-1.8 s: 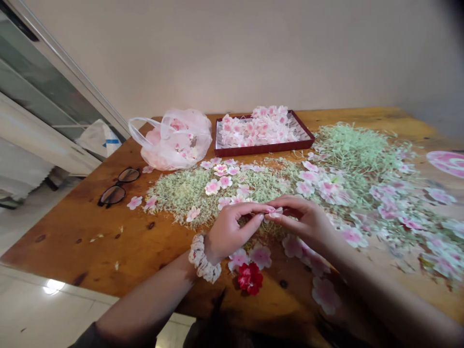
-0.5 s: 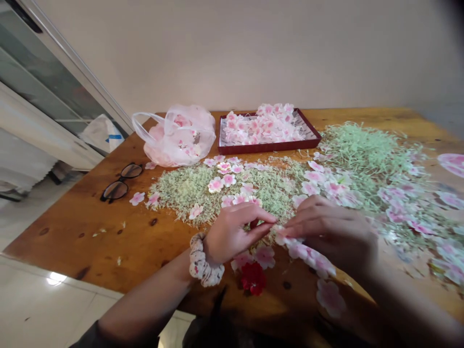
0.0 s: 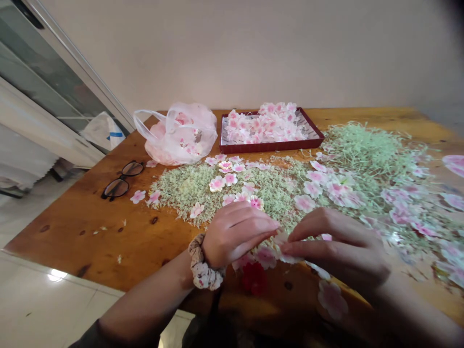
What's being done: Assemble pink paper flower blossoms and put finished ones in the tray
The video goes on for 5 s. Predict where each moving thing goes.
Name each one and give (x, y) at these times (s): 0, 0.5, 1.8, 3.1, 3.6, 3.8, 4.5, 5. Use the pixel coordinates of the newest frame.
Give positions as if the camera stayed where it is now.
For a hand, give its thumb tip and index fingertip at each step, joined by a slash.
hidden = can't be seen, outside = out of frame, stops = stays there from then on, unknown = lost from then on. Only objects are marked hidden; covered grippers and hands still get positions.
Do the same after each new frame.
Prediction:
pink paper blossom: (286, 249) (288, 258) (283, 249) (280, 222) (285, 217) (291, 220) (285, 259) (286, 258)
left hand: (271, 234)/(280, 230) (274, 235)/(280, 231) (270, 240)/(281, 233) (271, 221)/(270, 229) (278, 218)/(274, 224) (271, 210)/(265, 226) (282, 229)/(266, 250) (287, 236)/(271, 255)
right hand: (308, 250)/(286, 253) (306, 259)/(289, 257) (320, 275)/(283, 253) (276, 220)/(282, 223) (282, 213)/(282, 221) (285, 218)/(287, 223) (312, 267)/(278, 258) (318, 278)/(283, 259)

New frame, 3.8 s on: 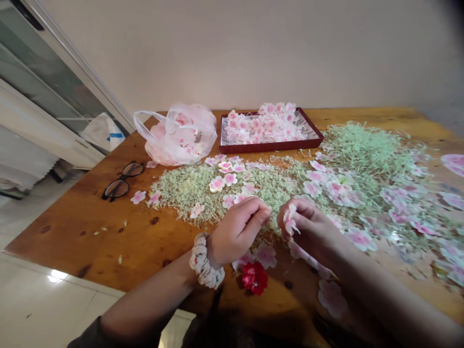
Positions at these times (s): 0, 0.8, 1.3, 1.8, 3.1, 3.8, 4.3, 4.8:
pink paper blossom: (291, 219) (285, 258) (286, 257) (286, 256) (282, 237) (275, 229) (281, 222) (281, 222)
pink paper blossom: (230, 179) (230, 179) (230, 179) (230, 179) (230, 179) (230, 179) (230, 177) (248, 191)
left hand: (271, 210)/(265, 226) (282, 229)/(267, 249) (287, 236)/(271, 254) (284, 232)/(272, 250) (280, 222)/(270, 239) (269, 211)/(264, 212) (241, 194)/(237, 183) (251, 189)/(247, 174)
right hand: (285, 217)/(287, 222) (312, 266)/(278, 258) (318, 277)/(283, 258) unknown

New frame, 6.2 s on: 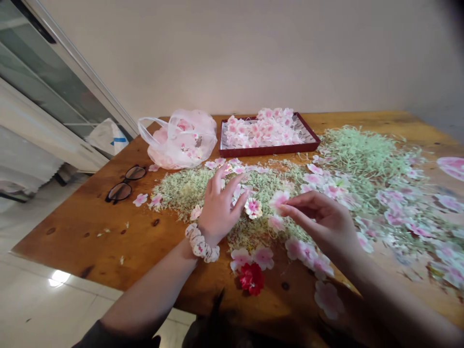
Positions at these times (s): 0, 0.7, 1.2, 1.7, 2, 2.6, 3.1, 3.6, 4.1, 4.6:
pink paper blossom: (280, 201) (273, 212) (271, 208) (251, 208) (263, 215) (267, 212) (271, 208) (271, 208) (262, 204) (262, 204)
left hand: (250, 194)/(249, 177) (274, 222)/(272, 208) (269, 213)/(272, 216) (254, 198)/(264, 204) (265, 209)/(260, 201) (264, 205)/(261, 201) (269, 211)/(261, 200) (271, 213)/(263, 202) (260, 204)/(257, 202) (261, 205)/(258, 203)
right hand: (284, 210)/(286, 208) (276, 215)/(275, 207) (277, 216)/(278, 213) (299, 196)/(288, 200) (281, 211)/(281, 205) (273, 215)/(280, 216) (279, 210)/(281, 201) (278, 210)/(282, 204) (288, 213)/(287, 213) (285, 209)/(286, 210)

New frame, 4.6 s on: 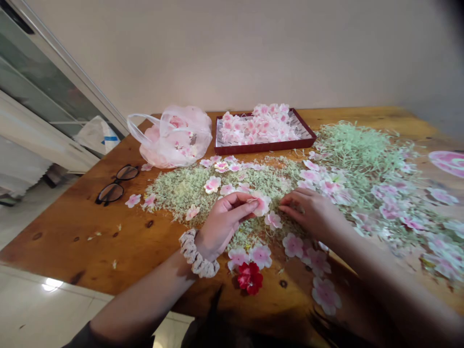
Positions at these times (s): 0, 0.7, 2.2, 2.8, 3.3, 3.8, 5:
pink paper blossom: (260, 203) (259, 204) (271, 210) (276, 212) (275, 219) (275, 211) (280, 210)
left hand: (259, 204)/(256, 201) (258, 203)/(255, 202) (268, 213)/(271, 211) (269, 220)/(281, 210) (273, 227)/(271, 216) (267, 210)/(266, 208) (275, 225)/(274, 225)
right hand: (282, 207)/(283, 207) (287, 198)/(287, 198) (280, 220)/(272, 220) (279, 211)/(271, 208) (300, 195)/(295, 193) (292, 205)/(289, 201) (280, 210)/(279, 208)

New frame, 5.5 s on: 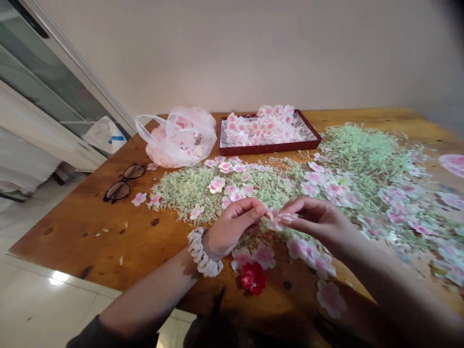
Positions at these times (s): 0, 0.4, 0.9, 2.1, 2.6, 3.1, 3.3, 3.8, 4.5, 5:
pink paper blossom: (276, 219) (278, 240) (281, 247) (273, 242) (271, 240) (274, 239) (273, 234) (276, 229) (282, 230) (282, 230)
left hand: (267, 206)/(266, 218) (273, 218)/(265, 230) (280, 226)/(271, 236) (277, 225)/(270, 235) (277, 223)/(270, 236) (277, 221)/(269, 234) (276, 217)/(269, 229) (277, 223)/(270, 232) (260, 209)/(264, 207) (238, 192)/(238, 193)
right hand: (285, 221)/(284, 218) (290, 244)/(282, 244) (290, 247)/(283, 248) (279, 235)/(278, 240) (277, 233)/(275, 237) (278, 235)/(279, 235) (278, 233)/(279, 229) (296, 248)/(292, 234) (292, 230)/(290, 229) (292, 217)/(290, 216)

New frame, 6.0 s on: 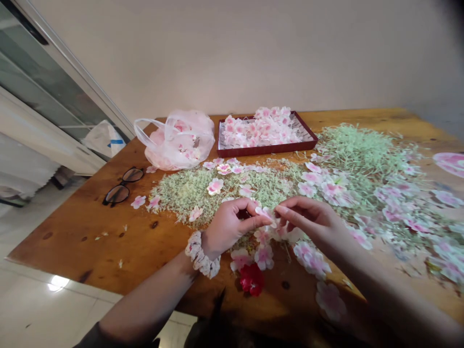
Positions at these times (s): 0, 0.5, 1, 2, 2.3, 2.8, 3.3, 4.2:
pink paper petal piece: (265, 216) (265, 226) (266, 201) (270, 207) stops
left hand: (274, 221)/(259, 223) (277, 221)/(255, 226) (265, 205)/(264, 210) (271, 212)/(270, 214) (268, 211)/(267, 214) (267, 211)/(266, 214) (268, 211)/(266, 214) (269, 212)/(266, 217)
right hand: (278, 212)/(275, 218) (266, 233)/(267, 229) (295, 197)/(294, 197) (276, 213)/(281, 216) (291, 200)/(292, 197) (295, 196)/(298, 199) (302, 188)/(302, 189) (281, 215)/(280, 211)

